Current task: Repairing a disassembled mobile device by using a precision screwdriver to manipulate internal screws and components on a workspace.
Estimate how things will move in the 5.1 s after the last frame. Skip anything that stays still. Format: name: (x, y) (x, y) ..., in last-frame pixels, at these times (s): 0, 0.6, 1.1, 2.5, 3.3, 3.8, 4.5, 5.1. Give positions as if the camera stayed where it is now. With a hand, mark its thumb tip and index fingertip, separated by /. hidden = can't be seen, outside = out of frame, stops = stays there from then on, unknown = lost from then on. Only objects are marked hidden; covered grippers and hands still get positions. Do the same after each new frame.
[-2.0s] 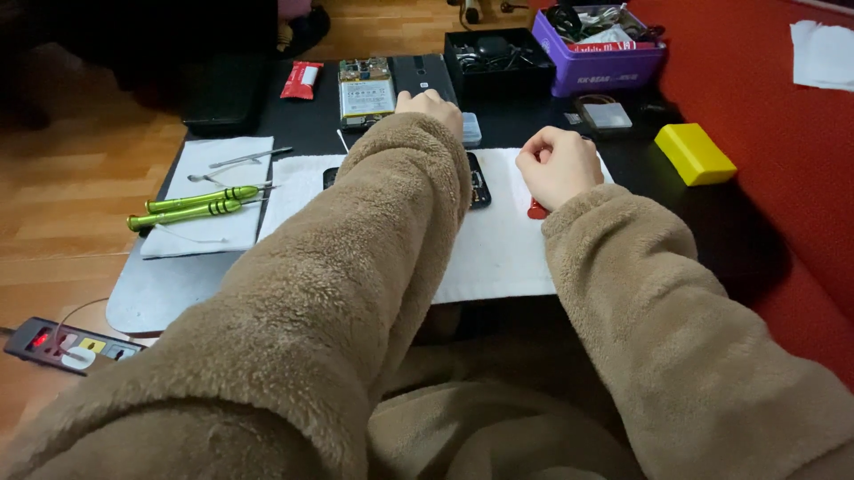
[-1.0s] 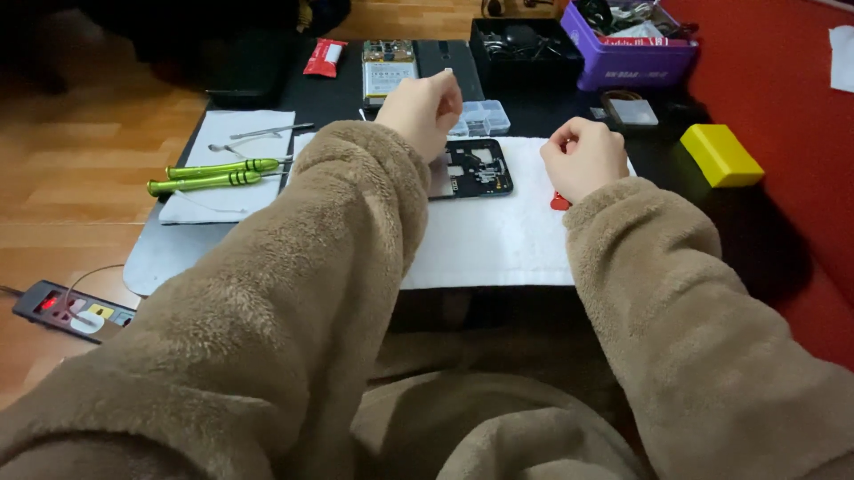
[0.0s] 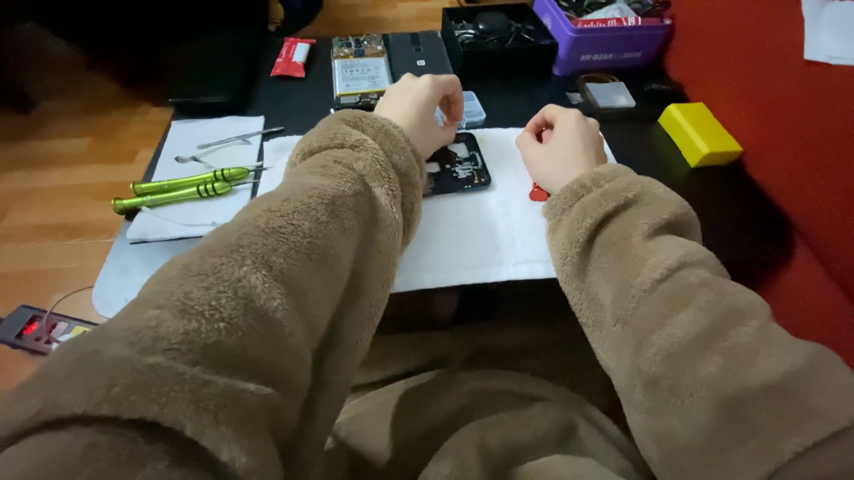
red precision screwdriver: (539, 193) (539, 193) (539, 193) (539, 193) (518, 113) (573, 62) (478, 73) (478, 77)
left hand: (448, 125)/(457, 123) (437, 120)/(461, 122) (439, 105)/(457, 108) (437, 121)/(459, 112) (416, 114)/(414, 95) (403, 131)/(410, 112) (423, 135)/(407, 111) (419, 139)/(407, 114)
right hand: (535, 133)/(524, 144) (533, 139)/(522, 147) (533, 137)/(523, 146) (538, 136)/(530, 144) (559, 108)/(535, 86) (545, 61)/(545, 64) (438, 85)/(449, 89) (437, 91)/(449, 95)

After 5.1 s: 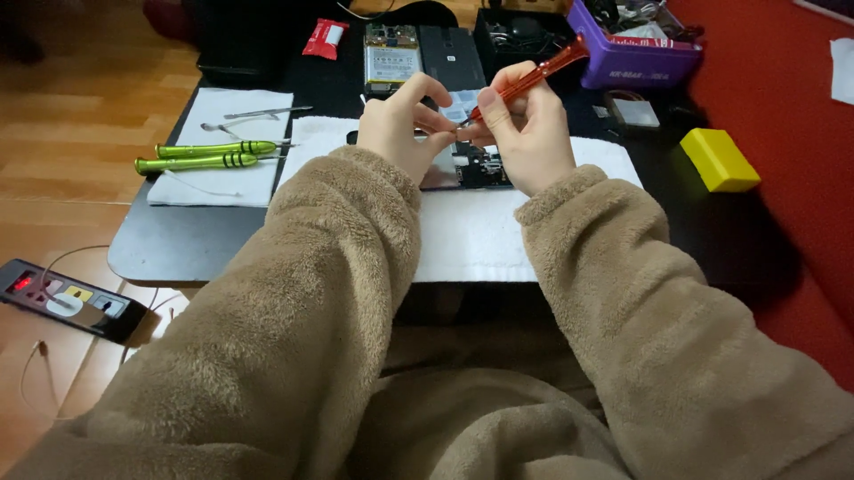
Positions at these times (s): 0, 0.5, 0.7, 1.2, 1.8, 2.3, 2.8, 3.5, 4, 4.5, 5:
red precision screwdriver: (528, 80) (526, 55) (530, 53) (558, 74) (562, 94) (556, 101) (552, 102) (546, 100) (533, 89) stops
left hand: (451, 135)/(444, 109) (475, 138)/(466, 107) (481, 131)/(482, 107) (475, 140)/(506, 113) (486, 159)/(506, 130) (487, 161)/(502, 135) (482, 162)/(501, 138) (483, 162)/(498, 142) (509, 155)/(503, 145) (513, 157)/(497, 147) (508, 159)/(495, 145)
right hand: (480, 90)/(490, 94) (481, 85)/(493, 87) (494, 77)/(505, 81) (520, 96)/(529, 105) (524, 114)/(532, 121) (514, 122)/(526, 128) (514, 124)/(526, 128) (503, 125)/(521, 126) (490, 114)/(518, 124) (480, 119)/(517, 134) (497, 107)/(508, 118)

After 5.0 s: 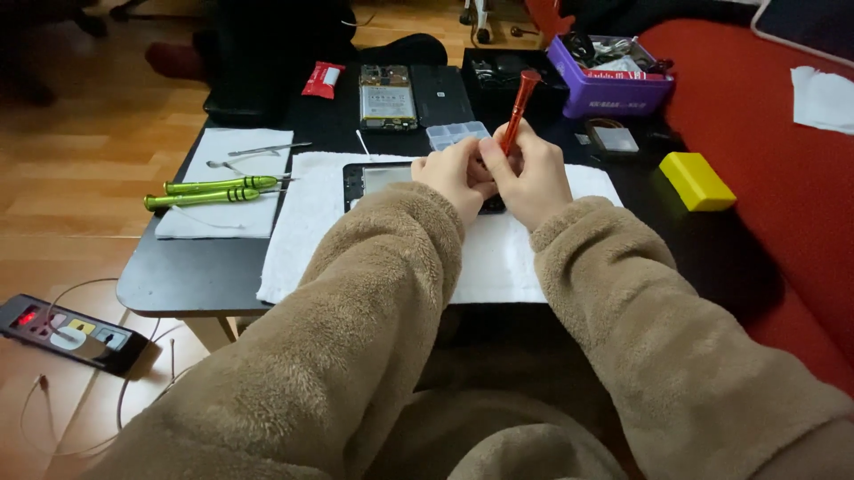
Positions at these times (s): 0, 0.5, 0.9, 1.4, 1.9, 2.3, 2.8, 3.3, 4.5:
left hand: (496, 186)/(483, 174) (494, 189)/(491, 149) (495, 186)/(494, 147) (500, 177)/(491, 155) (495, 171)/(493, 159) (497, 169)/(498, 164) (495, 171)/(490, 162) (506, 170)/(496, 171) (501, 176)/(493, 164)
right hand: (483, 141)/(494, 150) (515, 135)/(502, 137) (511, 132)/(499, 130) (493, 140)/(514, 147) (493, 139)/(510, 146) (502, 135)/(504, 137) (491, 140)/(509, 147) (489, 137)/(514, 151) (492, 136)/(515, 153)

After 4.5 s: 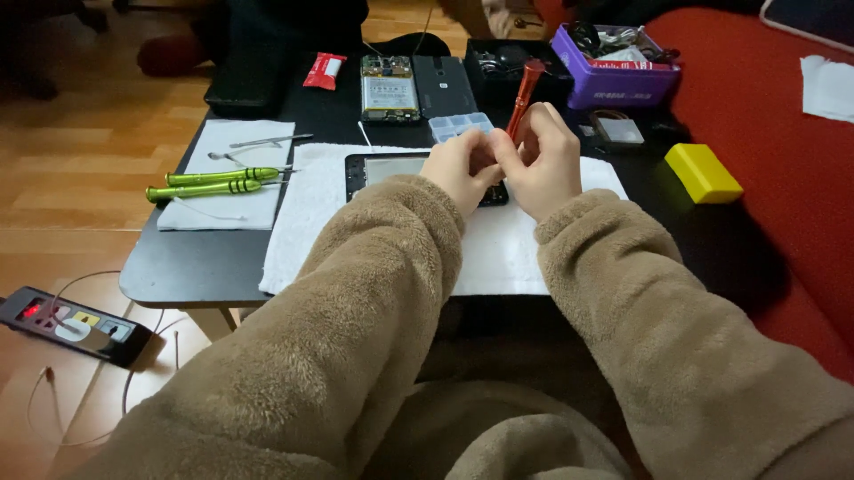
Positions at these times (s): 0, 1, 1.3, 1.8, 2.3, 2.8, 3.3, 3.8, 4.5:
red precision screwdriver: (520, 107) (521, 110) (524, 112) (513, 110) (518, 116) (515, 114) (513, 113) (518, 115) (553, 141)
left hand: (503, 168)/(495, 157) (460, 166)/(496, 135) (495, 165)/(502, 149) (498, 154)/(504, 153) (483, 183)/(480, 150) (486, 184)/(489, 160) (485, 183)/(494, 172) stops
right hand: (493, 128)/(517, 145) (503, 123)/(518, 137) (502, 127)/(515, 139) (500, 137)/(493, 132) (497, 134)/(533, 148) (500, 132)/(497, 130) (488, 118)/(517, 141) (496, 136)/(504, 142) (537, 120)/(538, 150)

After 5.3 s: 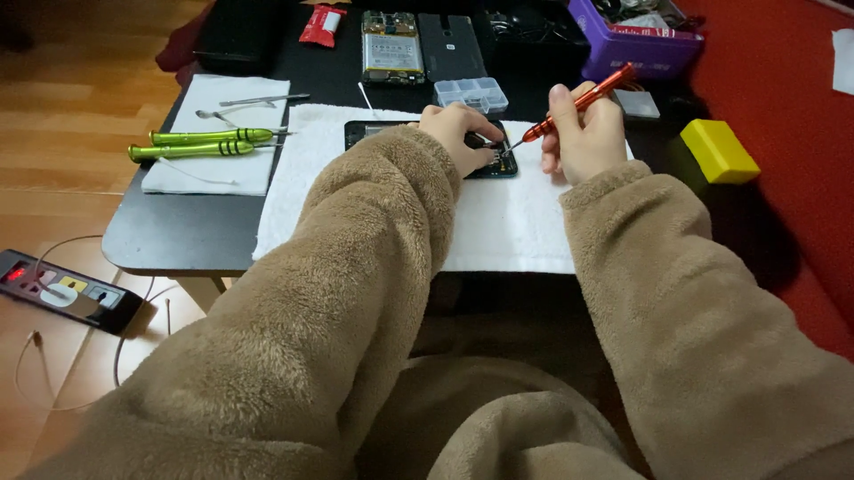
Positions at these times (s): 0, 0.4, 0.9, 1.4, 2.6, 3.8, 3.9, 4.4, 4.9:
red precision screwdriver: (574, 107) (573, 107) (544, 92) (516, 77) (545, 85) (584, 104) (584, 104) (585, 105) (570, 107)
left hand: (490, 152)/(503, 140) (490, 153)/(503, 139) (491, 155)/(504, 142) (492, 154)/(503, 142) (488, 153)/(503, 143) (512, 157)/(489, 141) (510, 151)/(489, 148) (507, 168)/(490, 149) (498, 181)/(491, 147)
right hand: (558, 85)/(558, 117) (554, 85)/(556, 117) (518, 128)/(522, 131) (494, 118)/(509, 130) (511, 109)/(533, 123) (562, 82)/(553, 115) (563, 81)/(555, 115) (563, 83)/(555, 118) (545, 94)/(543, 121)

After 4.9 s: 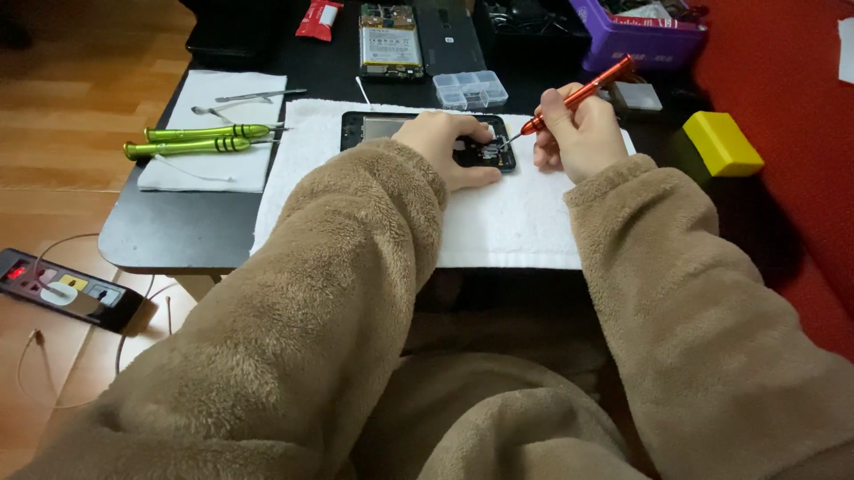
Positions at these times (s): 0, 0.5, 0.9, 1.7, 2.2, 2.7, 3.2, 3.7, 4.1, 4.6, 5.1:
red precision screwdriver: (571, 100) (570, 100) (570, 99) (553, 84) (539, 79) (528, 72) (533, 70) stops
left hand: (498, 176)/(491, 142) (498, 176)/(491, 141) (498, 176)/(492, 141) (496, 174)/(488, 157) stops
right hand: (546, 87)/(544, 115) (545, 87)/(541, 116) (546, 87)/(543, 114) (505, 70)/(515, 130) (517, 130)/(510, 125) (502, 122)/(504, 120) (489, 90)/(513, 119) (510, 90)/(518, 96) (507, 78)/(517, 85) (498, 94)/(526, 109) (506, 82)/(509, 84)

